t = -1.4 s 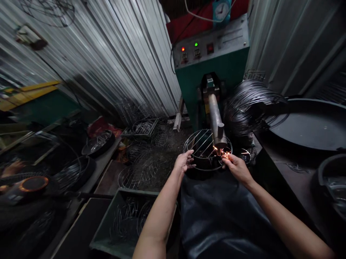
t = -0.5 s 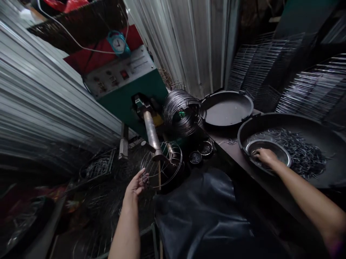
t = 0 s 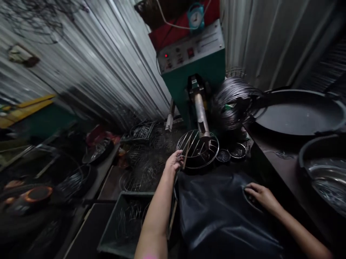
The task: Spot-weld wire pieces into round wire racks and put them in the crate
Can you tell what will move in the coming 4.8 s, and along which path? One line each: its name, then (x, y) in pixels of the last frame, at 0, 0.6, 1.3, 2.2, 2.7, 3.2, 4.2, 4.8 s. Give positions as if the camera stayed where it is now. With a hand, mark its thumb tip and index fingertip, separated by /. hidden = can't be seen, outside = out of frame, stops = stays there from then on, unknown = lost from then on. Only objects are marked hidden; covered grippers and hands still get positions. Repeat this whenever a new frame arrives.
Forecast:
small bent wire piece: (248, 192) (208, 157) (210, 155) hidden hidden hidden hidden hidden
small bent wire piece: hidden hidden hidden hidden hidden (285, 187) (210, 161) (210, 155)
right hand: (247, 184)/(248, 185) (209, 159)/(208, 159) (211, 156)/(210, 156) (245, 161)/(242, 156) unknown

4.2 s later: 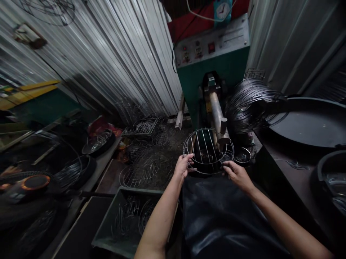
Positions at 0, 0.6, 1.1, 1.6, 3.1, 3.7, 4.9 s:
small bent wire piece: (223, 165) (224, 159) (224, 155) (223, 154) hidden hidden hidden
small bent wire piece: hidden hidden hidden hidden (313, 198) (223, 161) (224, 155)
right hand: (222, 164)/(220, 165) (225, 159)/(222, 159) (225, 157)/(223, 157) (224, 155)/(222, 156) (313, 196)/(313, 198) (223, 160)/(221, 160) (224, 156)/(222, 156)

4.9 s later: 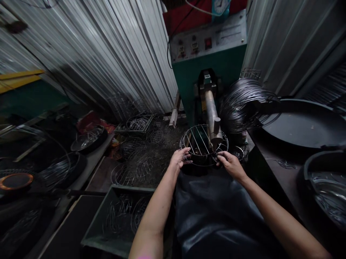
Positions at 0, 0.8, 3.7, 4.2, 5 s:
round wire rack: (204, 145) (204, 145) (184, 157) (184, 158) (200, 149)
left hand: (190, 148)/(187, 150) (190, 149)/(186, 151) (182, 157)/(177, 157) (182, 156)/(178, 157) (186, 153)/(181, 154)

